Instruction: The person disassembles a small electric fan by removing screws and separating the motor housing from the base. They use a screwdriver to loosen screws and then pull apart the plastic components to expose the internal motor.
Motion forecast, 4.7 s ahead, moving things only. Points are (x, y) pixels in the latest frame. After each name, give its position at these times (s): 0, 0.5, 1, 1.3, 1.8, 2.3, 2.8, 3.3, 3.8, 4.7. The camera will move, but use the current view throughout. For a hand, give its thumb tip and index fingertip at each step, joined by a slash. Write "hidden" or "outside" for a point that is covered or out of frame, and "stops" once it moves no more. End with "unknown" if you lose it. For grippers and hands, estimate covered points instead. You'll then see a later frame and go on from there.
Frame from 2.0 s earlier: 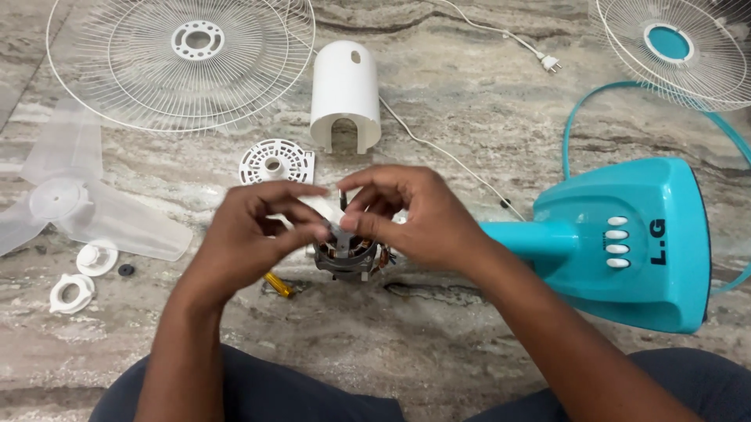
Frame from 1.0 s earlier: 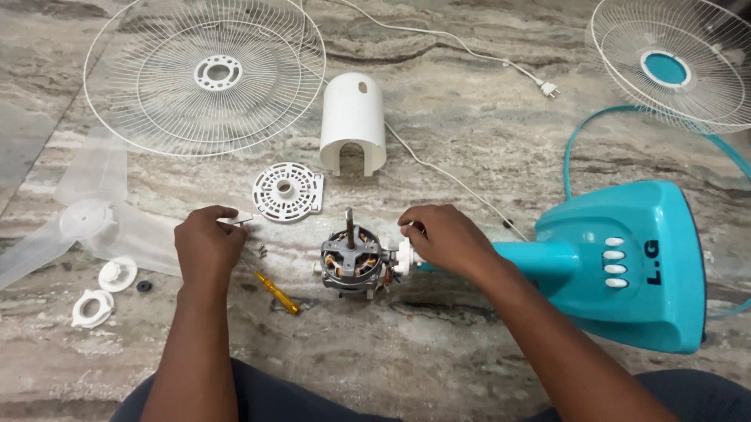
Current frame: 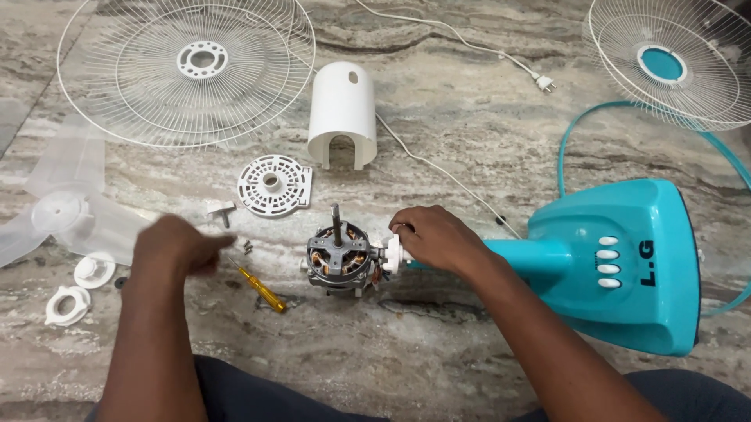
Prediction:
teal fan base with exposed motor: (530, 258) (528, 256) (527, 255) (527, 256) (527, 255) (526, 255) (523, 252) (526, 262) (521, 262) (520, 243)
yellow screwdriver: (261, 288) (243, 294) (213, 297) stops
left hand: (233, 242)/(206, 267) (241, 272)/(220, 291) (235, 251)/(218, 250) (247, 255)/(243, 230) (251, 246)/(241, 238) (246, 241)/(236, 236) (312, 275)/(292, 203) (353, 303)/(347, 215) (350, 303)/(335, 214) (344, 256)/(329, 205)
right hand: (400, 230)/(396, 231) (399, 228)/(395, 231) (397, 227)/(393, 229) (397, 227)/(393, 229) (398, 227)/(391, 228) (397, 227)/(392, 227) (391, 220)/(389, 220) (403, 202)/(405, 202) (455, 276)/(451, 247) (437, 262)/(434, 226)

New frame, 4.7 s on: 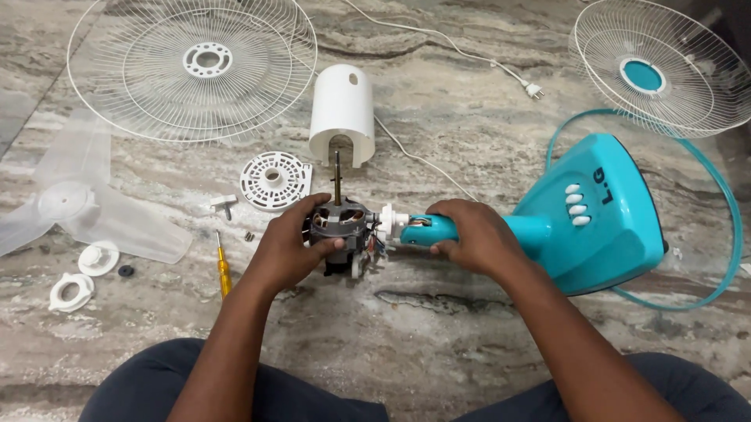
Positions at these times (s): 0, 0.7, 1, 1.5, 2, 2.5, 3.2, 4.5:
teal fan base with exposed motor: (512, 234) (515, 240) (515, 241) (516, 246) (518, 240) (518, 220) (510, 224) (517, 220)
left hand: (342, 245)/(328, 196) (326, 262)/(326, 186) (302, 252)/(310, 201) (309, 220)/(314, 223) (321, 212)/(323, 227) (329, 258)/(333, 213) (326, 273)/(333, 234) (357, 236)/(346, 229)
right hand: (431, 253)/(429, 218) (437, 262)/(436, 224) (436, 263)/(438, 228) (441, 272)/(439, 230) (447, 258)/(429, 226) (453, 239)/(427, 205) (443, 243)/(424, 222) (444, 237)/(426, 204)

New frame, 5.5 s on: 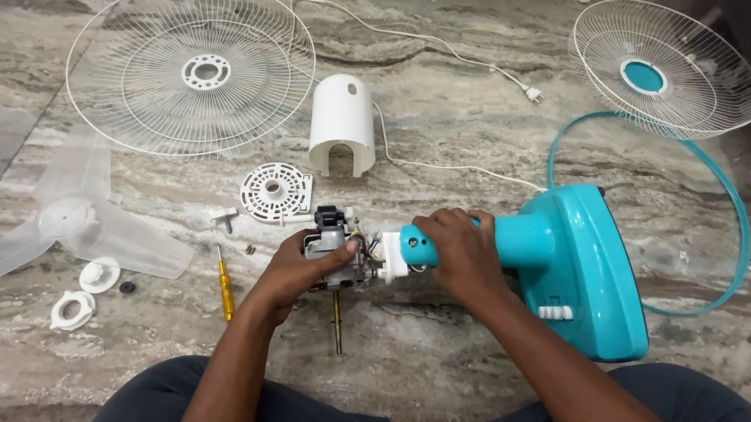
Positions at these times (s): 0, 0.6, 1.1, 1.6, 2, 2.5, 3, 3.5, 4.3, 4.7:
teal fan base with exposed motor: (505, 241) (501, 243) (500, 239) (511, 240) (514, 246) (515, 250) (503, 241) (496, 241) (490, 242) (490, 235)
left hand: (354, 251)/(326, 240) (356, 247)/(311, 244) (345, 235)/(321, 247) (313, 213)/(328, 238) (316, 214)/(325, 256) (318, 216)/(324, 259) (337, 236)/(323, 251) (337, 244)/(332, 260) (334, 261)/(323, 259) (333, 252)/(304, 245)
right hand: (443, 259)/(416, 226) (439, 261)/(412, 227) (436, 261)/(415, 216) (438, 260)/(420, 223) (445, 267)/(421, 239) (445, 271)/(422, 241) (434, 257)/(421, 230) (430, 259)/(417, 233) (425, 262)/(411, 239) (425, 267)/(407, 235)

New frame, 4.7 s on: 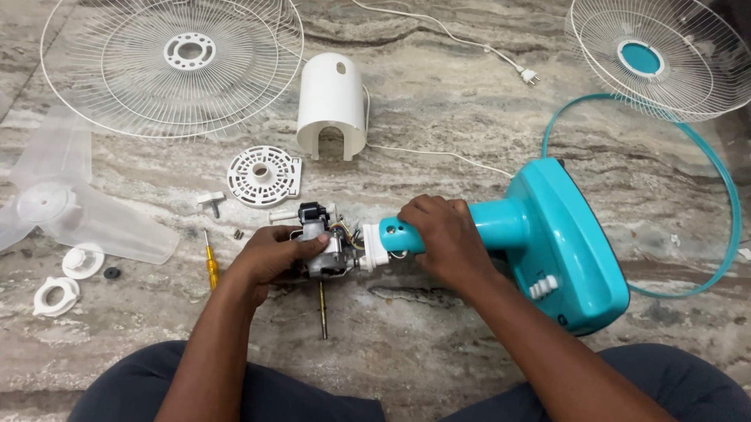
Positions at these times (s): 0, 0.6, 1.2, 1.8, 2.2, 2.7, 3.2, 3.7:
left hand: (328, 241)/(299, 235) (335, 242)/(302, 224) (323, 220)/(309, 247) (317, 219)/(310, 237) (318, 229)/(309, 232) (323, 240)/(309, 232) (324, 249)/(306, 231) (273, 247)/(253, 233)
right hand: (420, 257)/(402, 224) (419, 248)/(405, 214) (423, 258)/(409, 231) (419, 260)/(408, 230) (417, 261)/(407, 224) (426, 257)/(410, 225) (426, 265)/(412, 232) (417, 273)/(399, 227)

